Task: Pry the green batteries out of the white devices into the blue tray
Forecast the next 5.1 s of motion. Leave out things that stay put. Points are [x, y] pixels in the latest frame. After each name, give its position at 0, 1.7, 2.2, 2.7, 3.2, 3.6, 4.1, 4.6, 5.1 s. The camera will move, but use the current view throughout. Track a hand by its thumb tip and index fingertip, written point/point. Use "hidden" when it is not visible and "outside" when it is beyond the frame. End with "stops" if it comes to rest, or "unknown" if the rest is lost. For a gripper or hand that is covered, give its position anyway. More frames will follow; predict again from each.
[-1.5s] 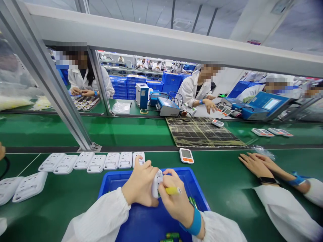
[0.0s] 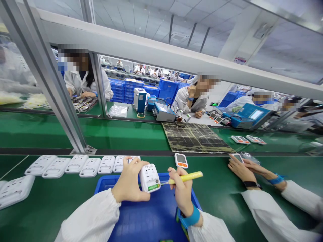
yellow prying tool: [185, 178] [178, 172] [189, 158] [179, 153] [174, 177] [173, 171] [173, 183] [174, 184] [168, 195]
white device with orange trim: [150, 178] [105, 172] [67, 207] hidden hidden hidden hidden hidden hidden
white device with orange trim: [181, 160] [181, 160] [181, 160] [179, 151] [148, 173] [144, 177] [147, 183] [147, 184] [147, 187]
left hand: [147, 193]/[151, 167] [109, 176]/[110, 152] [59, 201]/[77, 182] [114, 170]/[116, 153] [148, 187]/[139, 160] [146, 184]/[139, 162] [148, 190]/[147, 170] [148, 190]/[146, 171] [146, 192]/[149, 177]
right hand: [170, 170]/[176, 182] [169, 166]/[175, 175] [182, 151]/[179, 155] [174, 156]/[179, 151] [164, 174]/[142, 168] [170, 161]/[159, 165] [155, 185]/[161, 183] [156, 183]/[163, 183] [158, 193]/[164, 197]

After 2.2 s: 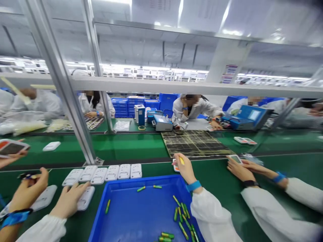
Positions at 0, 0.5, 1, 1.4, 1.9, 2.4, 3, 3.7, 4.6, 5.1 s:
yellow prying tool: [181, 160] [174, 157] [165, 174] [166, 171] [164, 179] [165, 181] [160, 189] [168, 182] [172, 181] [171, 183]
white device with orange trim: [86, 198] hidden hidden hidden hidden hidden hidden [78, 188] stops
white device with orange trim: [176, 165] [173, 155] [146, 173] [144, 177] [146, 182] [146, 183] [147, 185] [145, 183] [143, 180] [143, 178]
left hand: [78, 201]/[91, 187] [119, 173]/[121, 160] [146, 186]/[139, 165] [145, 184]/[139, 167] [147, 190]/[145, 173] [147, 190]/[145, 174] [146, 191]/[148, 178] [148, 197]/[147, 177] [144, 195]/[144, 175] [144, 188]/[139, 172]
right hand: [174, 154]/[173, 158] [169, 160]/[173, 155] [156, 171]/[140, 169] [162, 163]/[155, 168] [149, 180]/[155, 180] [150, 180]/[156, 180] [153, 188]/[157, 190] [153, 180]/[160, 184] [160, 180]/[165, 185] [158, 179]/[163, 183]

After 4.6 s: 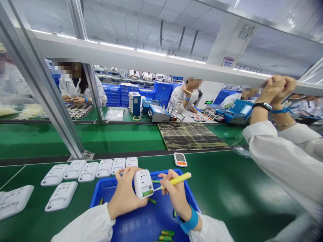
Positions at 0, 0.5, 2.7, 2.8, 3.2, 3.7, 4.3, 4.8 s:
yellow prying tool: [176, 181] [174, 183] [164, 181] [159, 175] [174, 160] [169, 174] [179, 180] [172, 193]
white device with orange trim: [144, 184] [141, 180] hidden [78, 196] stops
white device with orange trim: [180, 159] [180, 159] [180, 159] [180, 159] [179, 157] [146, 172] [145, 189] [146, 194]
left hand: [142, 197]/[142, 174] [142, 188]/[136, 169] unknown
right hand: [162, 179]/[168, 185] [160, 179]/[165, 183] [155, 170]/[153, 173] [157, 164]/[156, 168] [174, 160]/[176, 157] [156, 166]/[143, 171] [164, 170]/[158, 179] [151, 187]/[156, 204]

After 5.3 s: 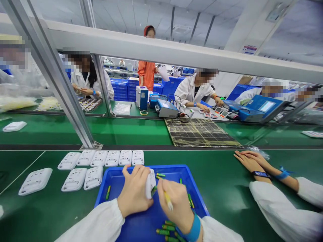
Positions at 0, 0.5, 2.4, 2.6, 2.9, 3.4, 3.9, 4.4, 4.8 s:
yellow prying tool: [168, 200] [184, 180] [173, 172] [172, 172] [173, 171] [177, 155] [167, 149] [168, 151] [165, 152]
white device with orange trim: [150, 184] [148, 180] [145, 156] [140, 155] [138, 154] [142, 154] [138, 158] stops
left hand: [148, 195]/[150, 176] [148, 194]/[145, 170] [144, 164]/[148, 150] [137, 163]/[143, 149] [134, 161]/[140, 149] [142, 151]/[146, 148] [158, 166]/[155, 168] [151, 161]/[149, 165] [147, 180]/[148, 179]
right hand: [160, 181]/[164, 195] [164, 172]/[167, 186] [163, 165]/[166, 172] [163, 166]/[166, 173] [164, 166]/[168, 171] [169, 148]/[173, 154] [162, 143]/[166, 148] [162, 144]/[166, 149] [160, 146]/[165, 150]

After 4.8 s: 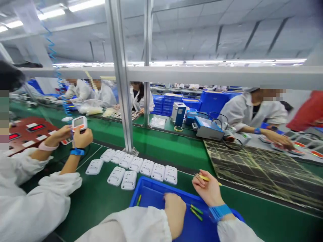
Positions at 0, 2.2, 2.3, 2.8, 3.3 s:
left hand: [180, 204]/[180, 205] [85, 128]/[83, 134] [86, 128]/[85, 133] [73, 129]/[79, 136] unknown

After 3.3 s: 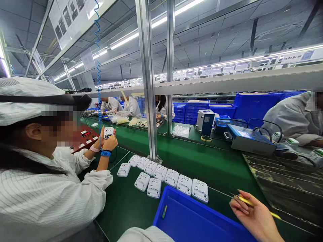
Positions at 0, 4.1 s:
yellow prying tool: [252, 205] [253, 196]
right hand: [236, 192]/[249, 199] [238, 185]/[248, 194]

